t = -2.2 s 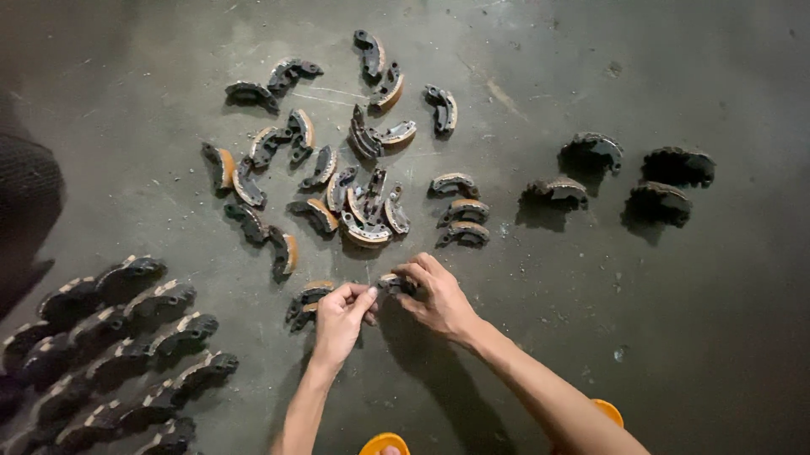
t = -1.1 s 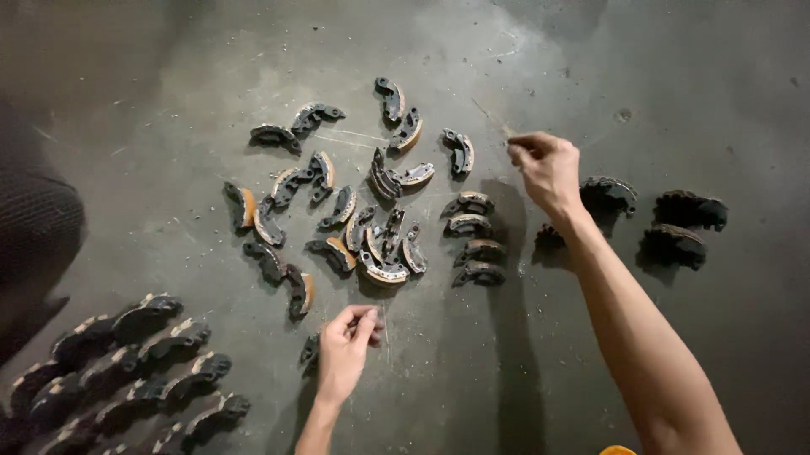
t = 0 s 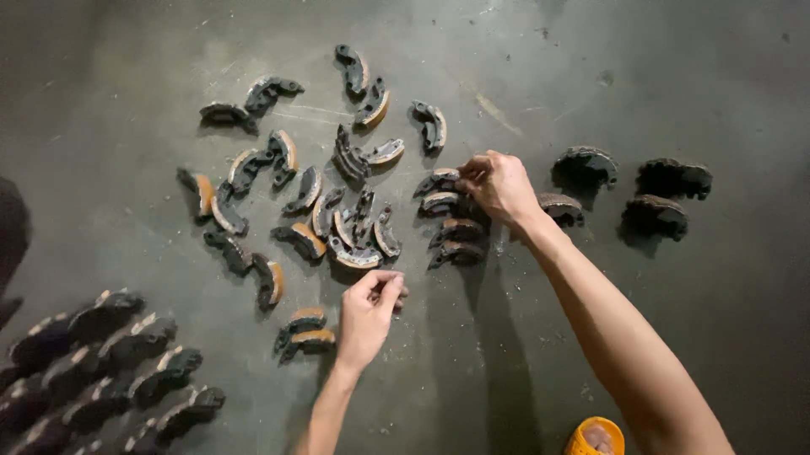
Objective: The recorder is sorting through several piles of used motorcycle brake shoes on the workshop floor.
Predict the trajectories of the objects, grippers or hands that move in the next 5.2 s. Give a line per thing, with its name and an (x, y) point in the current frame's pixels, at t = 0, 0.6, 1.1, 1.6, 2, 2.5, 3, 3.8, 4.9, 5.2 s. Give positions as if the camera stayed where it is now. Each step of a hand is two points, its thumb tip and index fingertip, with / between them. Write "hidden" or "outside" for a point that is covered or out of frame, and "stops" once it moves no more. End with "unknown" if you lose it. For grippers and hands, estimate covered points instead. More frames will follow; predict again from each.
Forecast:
curved brake shoe with tan lining: (440, 181) (360, 251) (292, 305) (288, 317) (285, 327) stops
brake shoe with orange lining: (267, 281) (267, 281) (267, 281) (279, 286) (336, 296) (329, 288) (367, 288) (385, 306) (344, 302) (367, 288)
dark brake shoe with pale edge: (429, 126) (429, 126) (429, 126) (429, 126) (429, 126) (452, 117) (417, 292) (457, 269) (405, 281) hidden
left hand: (400, 281)/(407, 280) (316, 356)/(290, 340) (322, 364)/(285, 332) (324, 378)/(298, 316) (318, 292)/(337, 276) (344, 295)/(338, 275) (393, 294)/(378, 273) (392, 308)/(394, 299) (354, 319)/(336, 283) (372, 320)/(335, 282)
right hand: (459, 185)/(463, 175) (372, 256)/(361, 249) (296, 310)/(294, 306) (295, 290)/(280, 269) (373, 227)/(372, 228) (446, 131)/(457, 124) (418, 307)/(414, 282) (470, 275)/(464, 261) (391, 275)/(393, 262) (359, 292)/(363, 268)

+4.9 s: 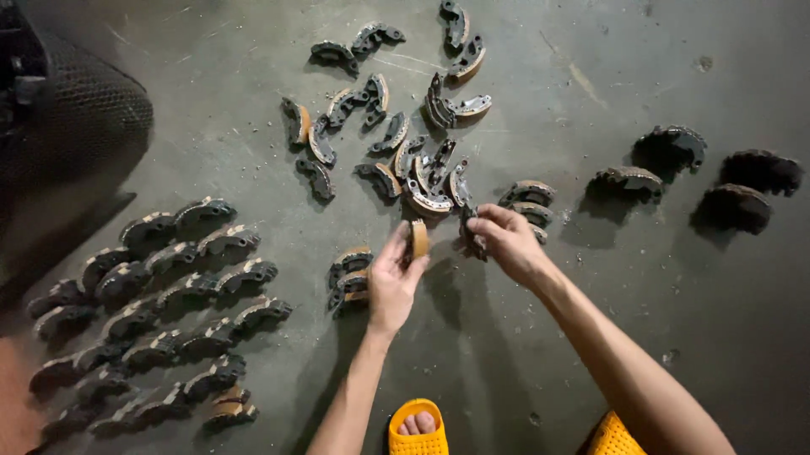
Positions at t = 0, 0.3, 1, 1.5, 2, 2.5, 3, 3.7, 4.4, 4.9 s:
brake shoe with orange lining: (418, 239) (440, 231) (490, 199) (416, 175) hidden hidden hidden hidden hidden hidden
dark grey brake shoe: (315, 178) (315, 178) (315, 178) (315, 178) (315, 178) (308, 175) (300, 188) (313, 201) (278, 208) hidden
brake shoe with wide orange lining: (380, 178) (380, 178) (380, 178) (380, 178) (380, 178) (380, 178) (380, 178) (367, 190) (346, 235) (347, 241)
left hand: (423, 258)/(411, 223) (439, 262)/(411, 221) (404, 200)/(409, 199) (372, 217)/(375, 205) (364, 207)/(354, 193) (334, 187)/(307, 173) (294, 204)/(306, 186) (333, 203)/(324, 197) (291, 208)/(298, 207) (308, 152)/(306, 139)
right hand: (463, 224)/(463, 215) (432, 233)/(434, 216) (459, 219)/(473, 202) (425, 218)/(415, 201) (409, 195)/(413, 162) (374, 176)/(375, 149) (364, 129)/(364, 124) (382, 192)/(370, 171) (351, 236)/(352, 229) (423, 139)/(423, 112)

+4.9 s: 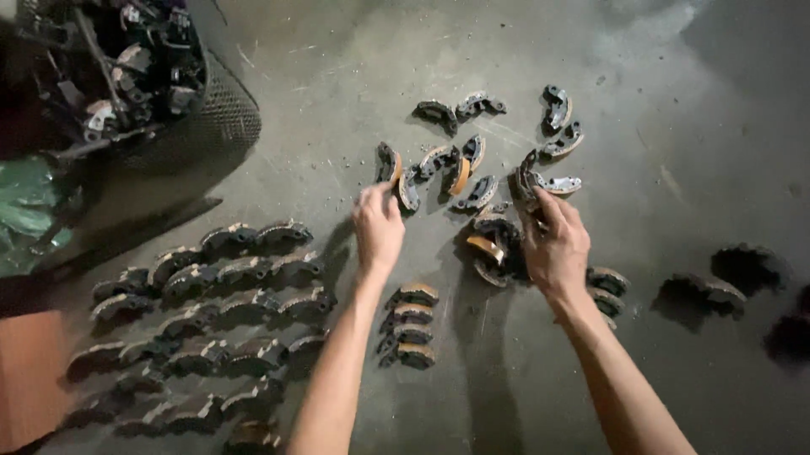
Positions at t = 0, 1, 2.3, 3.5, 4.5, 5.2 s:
brake shoe with bright orange lining: (387, 164) (455, 283) hidden hidden hidden hidden
black brake shoe with orange lining: (480, 105) (480, 105) (480, 105) (480, 105) (530, 181) (457, 248)
silver brake shoe with orange lining: (562, 186) (562, 186) (621, 192) hidden (602, 212) (602, 212)
brake shoe with brown lining: (563, 142) (563, 142) (563, 142) (545, 180) hidden hidden
left hand: (397, 201)/(397, 189) (435, 267)/(444, 275) (519, 231)/(512, 215) (523, 234)/(511, 214) (518, 236)/(510, 216) (518, 224)/(513, 204)
right hand: (517, 218)/(524, 193) (459, 293)/(461, 268) (608, 209)/(615, 194) (536, 185)/(535, 167) (526, 196)/(530, 157) (424, 246)/(430, 237)

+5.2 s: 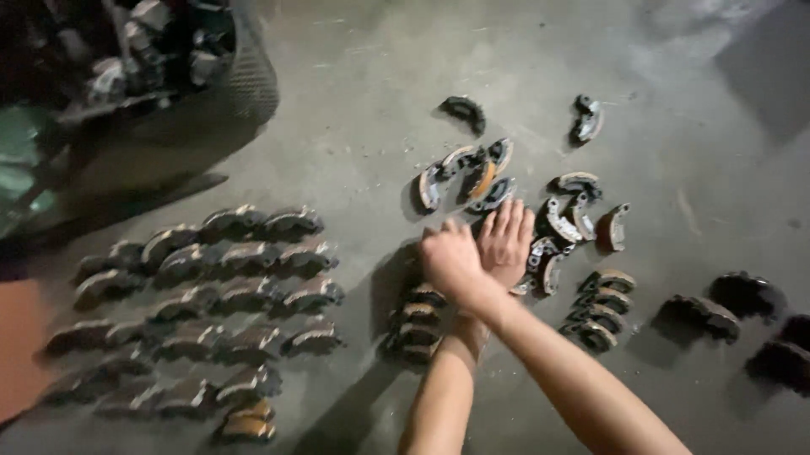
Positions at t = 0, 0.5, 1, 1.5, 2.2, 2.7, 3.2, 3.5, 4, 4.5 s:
grey brake shoe with pale rim: (427, 190) (427, 190) (427, 190) (425, 175) (492, 227) (438, 171) (465, 167) stops
black brake shoe with orange lining: (473, 251) (428, 280) (428, 280) (428, 280) (428, 280) (428, 280) hidden hidden hidden hidden
black brake shoe: (463, 112) (463, 112) (496, 126) (503, 122) stops
metal brake shoe with orange lining: hidden hidden hidden hidden (581, 234) (488, 248) stops
left hand: (534, 231)/(530, 209) (533, 242)/(531, 219) (525, 236)/(526, 221) (531, 240)/(526, 221) (479, 226)/(473, 203) (446, 185)/(438, 164) (477, 205)/(490, 200) (489, 235)/(487, 229) (412, 286)/(415, 276) (395, 339)/(399, 316)
right hand: (437, 243)/(443, 235) (490, 132)/(499, 104) (456, 168)/(453, 145) (424, 195)/(432, 170) (568, 244)/(581, 221) (540, 175)/(529, 153) (570, 212)/(547, 208) (535, 241)/(515, 235) (451, 318)/(458, 296) (416, 372)/(412, 352)

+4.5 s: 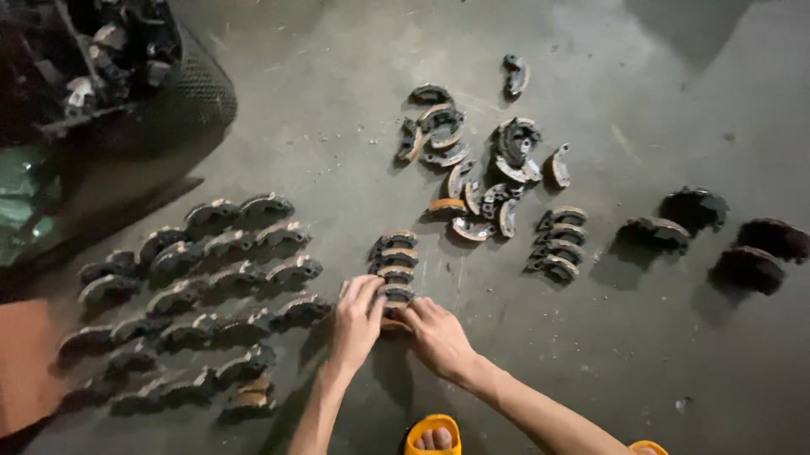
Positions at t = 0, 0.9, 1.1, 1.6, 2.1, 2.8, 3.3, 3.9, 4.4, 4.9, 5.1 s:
grey brake shoe with amber lining: (448, 133) (448, 133) (448, 133) (448, 133) (444, 122) (465, 160) (514, 222) (474, 252) (479, 286) (490, 293) (490, 293)
metal brake shoe with orange lining: (447, 206) (447, 206) (450, 201) (409, 179) (406, 175) (400, 169) stops
left hand: (383, 303)/(382, 282) (440, 258)/(438, 230) (441, 212)/(442, 191) (411, 190)/(402, 182) (430, 150)/(434, 139) (438, 174)/(449, 156) (458, 220)/(472, 231) (421, 271)/(430, 267) (458, 300)/(448, 282) (472, 300)/(473, 282) (471, 299)/(469, 279)
right hand: (409, 331)/(400, 312) (515, 233)/(511, 216) (509, 216)/(499, 201) (504, 230)/(499, 219) (474, 236)/(467, 223) (504, 212)/(501, 198) (490, 242)/(481, 212) (446, 273)/(440, 235) (480, 288)/(482, 286) (574, 211)/(575, 208) (560, 206)/(560, 205)

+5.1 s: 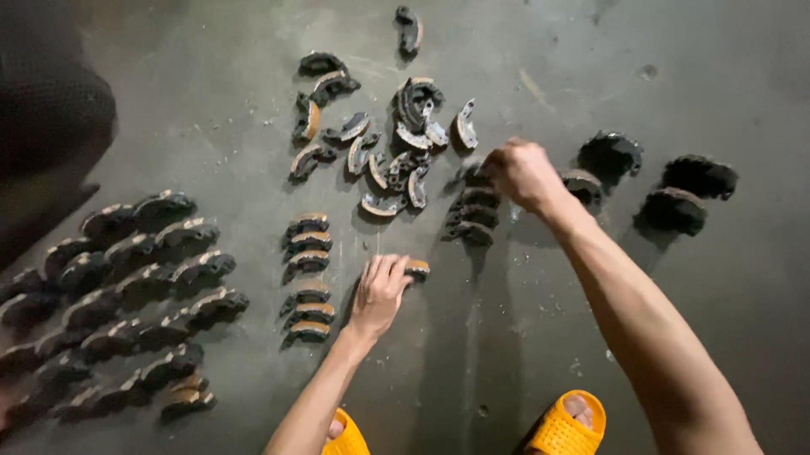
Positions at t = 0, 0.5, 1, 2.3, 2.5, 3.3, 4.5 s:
dark brake shoe with tan lining: (473, 169) (416, 246) stops
brake shoe with smooth tan lining: (477, 197) (477, 197) (475, 191) (352, 259) (354, 265) (399, 268) (366, 276)
brake shoe with worn orange lining: (473, 215) (473, 215) (473, 215) (473, 215) (473, 215) (464, 218) (398, 276)
left hand: (412, 278)/(407, 258) (407, 283)/(406, 243) (407, 283)/(402, 241) (324, 264)/(339, 249) (327, 267)/(338, 255) (362, 254)/(377, 252) (374, 278)/(372, 262)
right hand: (485, 171)/(486, 170) (454, 260)/(447, 253) (482, 194)/(482, 187) (401, 263)/(384, 246) (404, 270)/(387, 254) (474, 228)/(479, 217) (398, 288)/(402, 268)

